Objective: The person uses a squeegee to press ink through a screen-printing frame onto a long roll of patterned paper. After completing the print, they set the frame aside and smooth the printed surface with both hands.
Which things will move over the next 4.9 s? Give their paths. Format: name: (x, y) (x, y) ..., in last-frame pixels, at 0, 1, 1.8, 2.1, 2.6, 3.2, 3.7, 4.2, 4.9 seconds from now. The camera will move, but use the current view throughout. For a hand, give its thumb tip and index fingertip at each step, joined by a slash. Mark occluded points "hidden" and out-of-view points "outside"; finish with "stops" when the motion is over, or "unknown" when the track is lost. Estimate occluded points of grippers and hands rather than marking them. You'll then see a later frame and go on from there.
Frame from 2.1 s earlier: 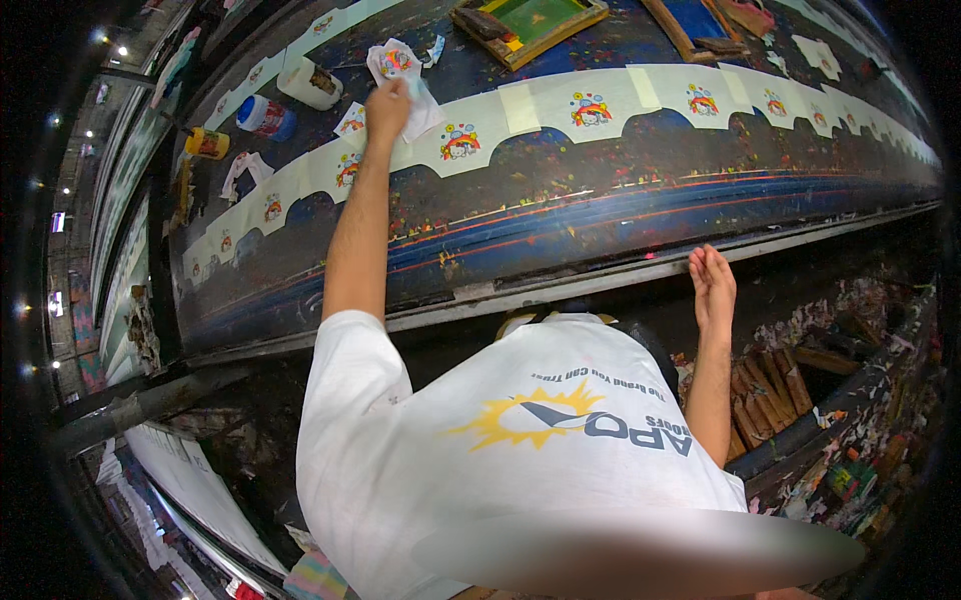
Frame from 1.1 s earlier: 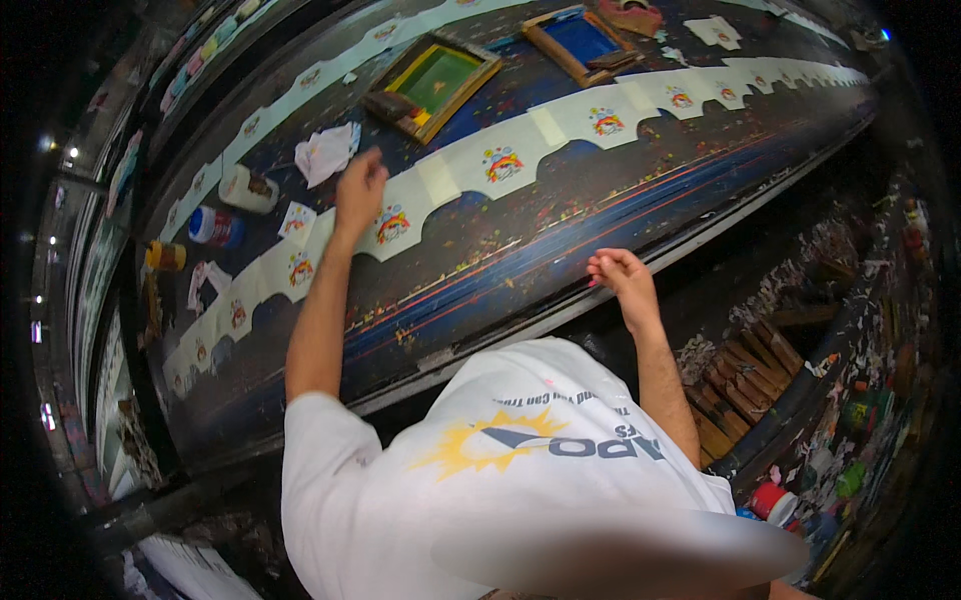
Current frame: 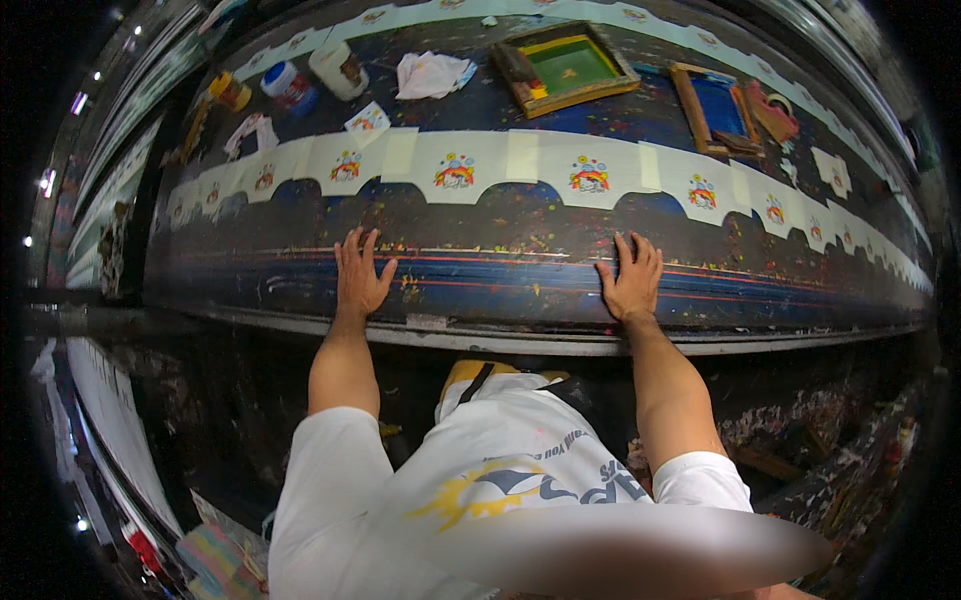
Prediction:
left hand: (391, 261)/(373, 230) (401, 257)/(392, 223) (403, 252)/(392, 216) (425, 223)/(397, 201) (461, 229)/(439, 187) (456, 221)/(425, 184) (453, 214)/(427, 177) (464, 216)/(440, 179) (467, 219)/(451, 182)
right hand: (600, 263)/(620, 236) (601, 260)/(608, 224) (595, 259)/(594, 224) (592, 256)/(590, 222) (594, 254)/(591, 219) (494, 222)/(510, 177) (495, 211)/(510, 173) stops

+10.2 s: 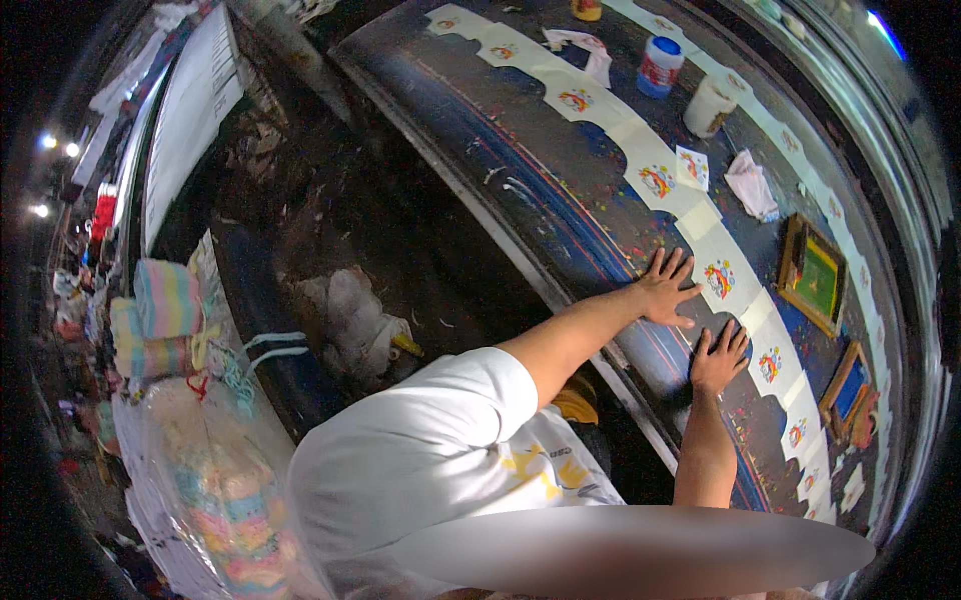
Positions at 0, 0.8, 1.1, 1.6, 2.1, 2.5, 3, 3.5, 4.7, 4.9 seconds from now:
bunch of blue and pink fabric pieces: (149, 297) (149, 297) (149, 297) (149, 297) (149, 297) (149, 297) (149, 297) (149, 297) (156, 308) (161, 317)
left hand: (688, 322)/(701, 283) (482, 263)/(482, 261) (437, 245)/(441, 246) (281, 293)/(287, 293) (251, 348)/(254, 344) (203, 289)/(209, 291) (169, 290)/(149, 291) (174, 303)/(149, 298) (164, 272)/(143, 284) (169, 287)/(148, 291)
right hand: (707, 332)/(734, 321) (716, 346)/(733, 336) (648, 255)/(652, 244) (312, 230)/(316, 227) (279, 252)/(277, 249) (281, 196)/(283, 194) (274, 186)/(274, 188) (226, 216)/(229, 213) (199, 224)/(200, 225) (202, 230)/(205, 230)

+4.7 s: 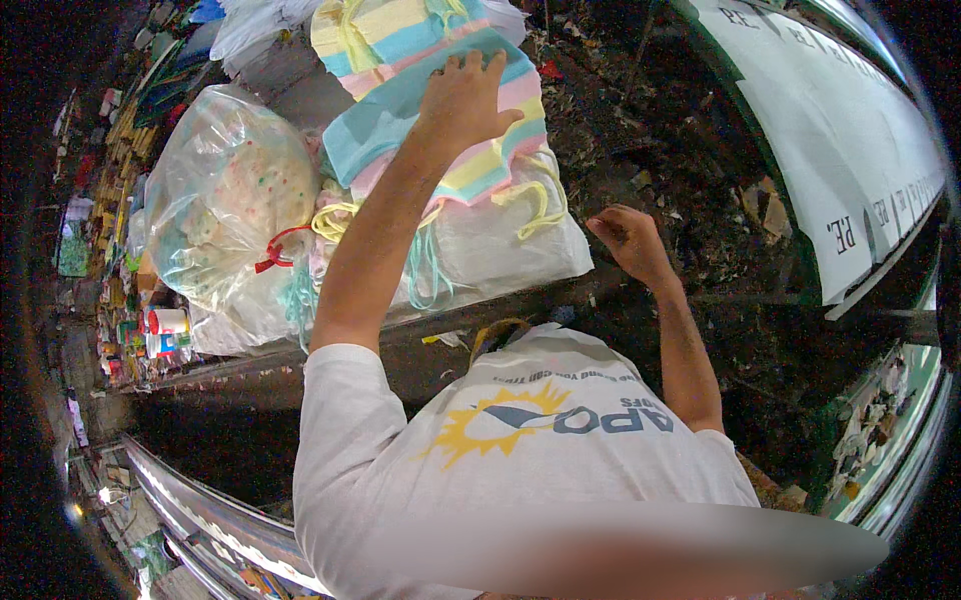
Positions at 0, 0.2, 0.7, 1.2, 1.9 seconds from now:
bunch of blue and pink fabric pieces: (420, 108) (418, 107) (411, 99) (407, 105) (391, 93)
left hand: (513, 115)/(496, 49) (494, 112)/(492, 52) (490, 111)/(482, 48) (481, 92)/(474, 44) (447, 68)/(400, 32)
right hand: (590, 226)/(593, 222) (579, 226)/(583, 224) (581, 231)/(584, 228) (588, 241)/(593, 241) (596, 247)/(599, 245)

